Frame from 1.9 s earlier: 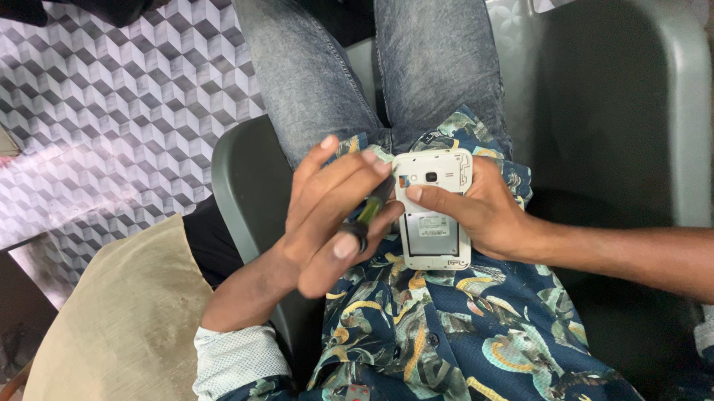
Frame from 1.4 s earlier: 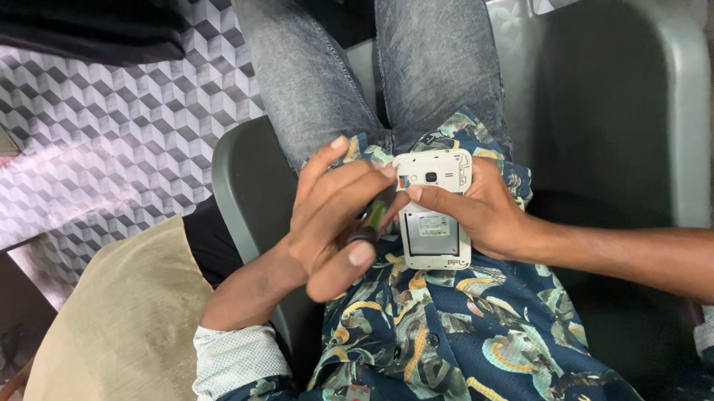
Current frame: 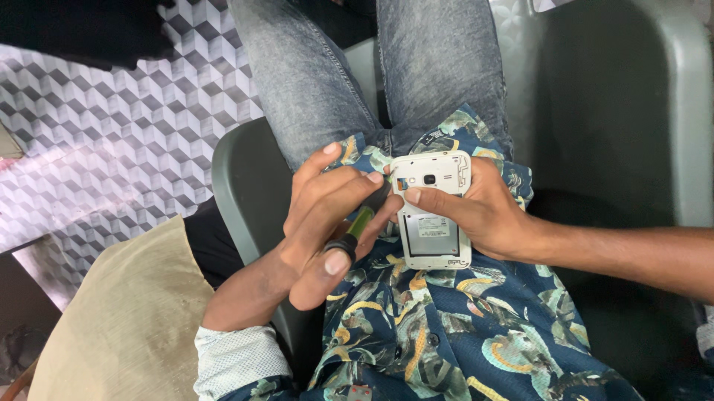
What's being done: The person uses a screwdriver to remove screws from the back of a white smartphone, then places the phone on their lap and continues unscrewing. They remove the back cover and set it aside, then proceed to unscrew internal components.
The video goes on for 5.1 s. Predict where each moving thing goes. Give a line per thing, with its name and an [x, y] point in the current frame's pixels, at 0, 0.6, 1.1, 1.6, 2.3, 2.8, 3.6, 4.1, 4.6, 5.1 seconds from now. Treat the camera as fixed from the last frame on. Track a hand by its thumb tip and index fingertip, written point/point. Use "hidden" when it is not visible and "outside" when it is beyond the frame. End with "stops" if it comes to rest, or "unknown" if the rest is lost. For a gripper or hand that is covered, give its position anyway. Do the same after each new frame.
left hand: [403, 197]/[336, 249] [393, 217]/[352, 230] [396, 205]/[337, 243] [375, 232]/[360, 207] [394, 204]/[339, 244] [391, 213]/[354, 226] [406, 203]/[331, 260] [403, 207]/[330, 264] [405, 207]/[334, 260] [413, 211]/[348, 271]

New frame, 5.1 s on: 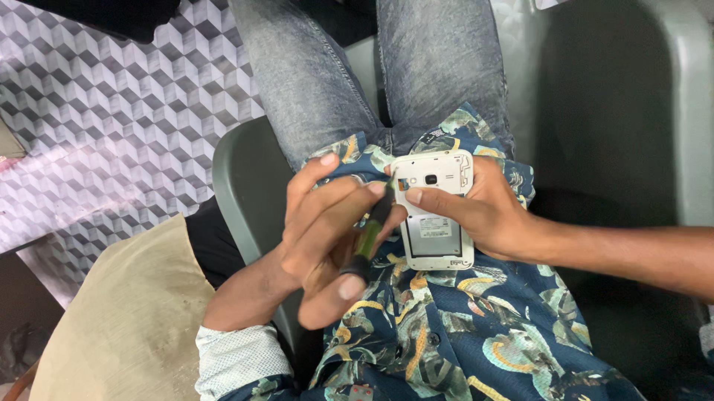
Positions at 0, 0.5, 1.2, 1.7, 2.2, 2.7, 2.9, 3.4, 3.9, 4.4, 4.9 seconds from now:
green and black screwdriver: [373, 228] [364, 227] [360, 230] [359, 233] [361, 228] [346, 214] [322, 178] [322, 121] [304, 164] [307, 169] [310, 176]
left hand: [415, 210]/[350, 274] [401, 199]/[331, 273] [398, 205]/[346, 248] [398, 206]/[351, 237] [399, 221]/[346, 256] [382, 203]/[325, 218] [364, 185]/[257, 179] [343, 131]/[268, 84] [343, 167]/[225, 143] [350, 173]/[236, 155] [353, 179]/[242, 167]

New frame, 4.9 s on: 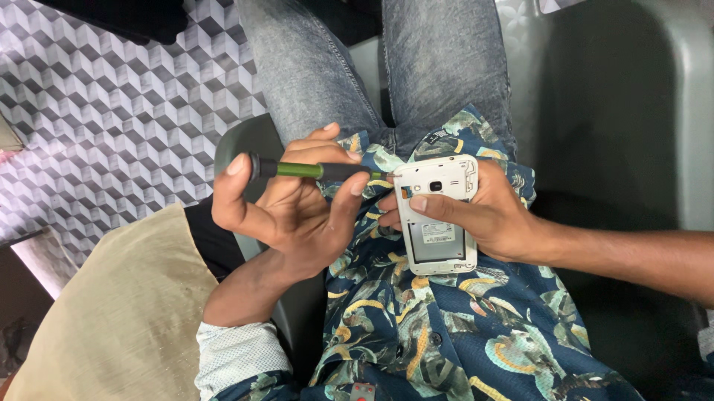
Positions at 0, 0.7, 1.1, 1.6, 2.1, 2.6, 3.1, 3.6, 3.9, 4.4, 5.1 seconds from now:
green and black screwdriver: [319, 172] [315, 163] [314, 165] [373, 231] [375, 217] [371, 221] [356, 219] [354, 223] stops
left hand: [360, 177]/[252, 159] [355, 168]/[246, 144] [354, 170]/[243, 149] [398, 211]/[379, 253] [408, 207]/[359, 250] [411, 189]/[355, 232] [404, 202]/[347, 224] [401, 201]/[324, 249] [400, 206]/[339, 251] [398, 219]/[367, 198] [400, 207]/[362, 233]

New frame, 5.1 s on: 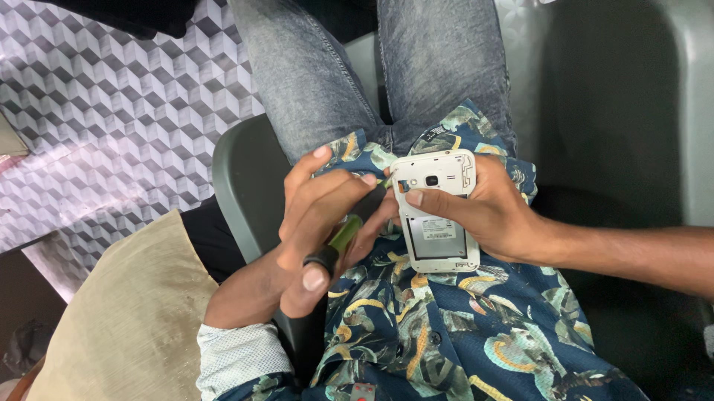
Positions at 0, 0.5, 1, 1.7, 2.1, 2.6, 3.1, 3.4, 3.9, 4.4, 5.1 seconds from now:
white smartphone: [436, 212] [442, 203] [439, 198] [435, 197] [432, 201] [434, 201] [436, 199] [435, 204] [436, 205] [435, 208] [431, 211]
green and black screwdriver: [351, 225] [309, 149] [330, 163] [346, 181] [344, 199] [350, 193] [369, 188] [371, 209] [364, 200] [328, 192] [316, 195]
left hand: [394, 206]/[353, 234] [353, 158]/[232, 130] [363, 165]/[276, 150] [380, 186]/[317, 191] [376, 195]/[317, 213] [375, 192]/[324, 208] [377, 196]/[360, 199] [396, 212]/[383, 222] [377, 205]/[351, 208] [372, 187]/[285, 204] [351, 190]/[269, 207]
right hand: [414, 198]/[396, 188] [421, 183]/[398, 162] [415, 173]/[397, 158] [415, 176]/[397, 171] [411, 179]/[392, 179] [410, 181]/[392, 184] [415, 177]/[401, 171] [417, 185]/[400, 172] [412, 184]/[401, 178] [411, 189]/[390, 182] [410, 196]/[389, 186]

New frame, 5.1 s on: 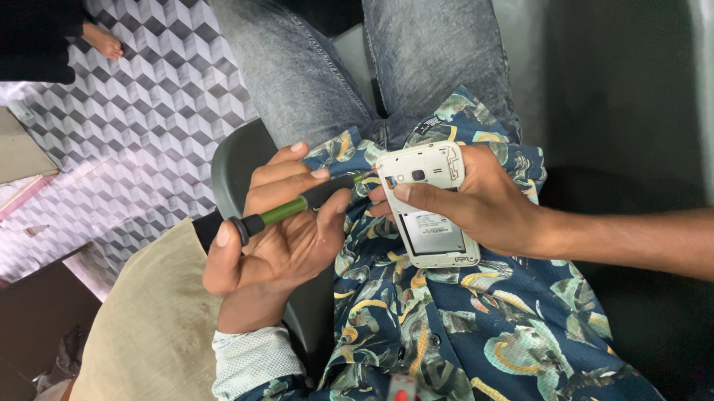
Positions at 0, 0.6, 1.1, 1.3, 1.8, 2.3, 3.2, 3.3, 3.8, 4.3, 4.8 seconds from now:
white smartphone: [428, 205] [429, 205] [429, 206] [431, 205] [430, 194] [425, 193] stops
green and black screwdriver: [303, 202] [311, 202] [306, 210] [302, 199] [336, 152] [352, 169] [364, 181] [364, 180] [366, 175] [355, 162] [357, 173]
left hand: [343, 191]/[252, 222] [354, 194]/[279, 196] [344, 209]/[272, 219] [339, 191]/[237, 221] [354, 170]/[338, 111] [373, 169]/[356, 154] [372, 182]/[360, 161] [373, 181]/[360, 161] [380, 180]/[359, 165] [371, 172]/[363, 147] [369, 178]/[356, 157]
right hand: [404, 192]/[384, 182] [406, 190]/[386, 180] [405, 193]/[385, 181] [407, 193]/[385, 180] [402, 180]/[382, 168] [401, 182]/[397, 178] [401, 180]/[391, 168] [402, 180]/[392, 167] [400, 180]/[393, 172] [400, 176]/[388, 172] [400, 181]/[392, 178]

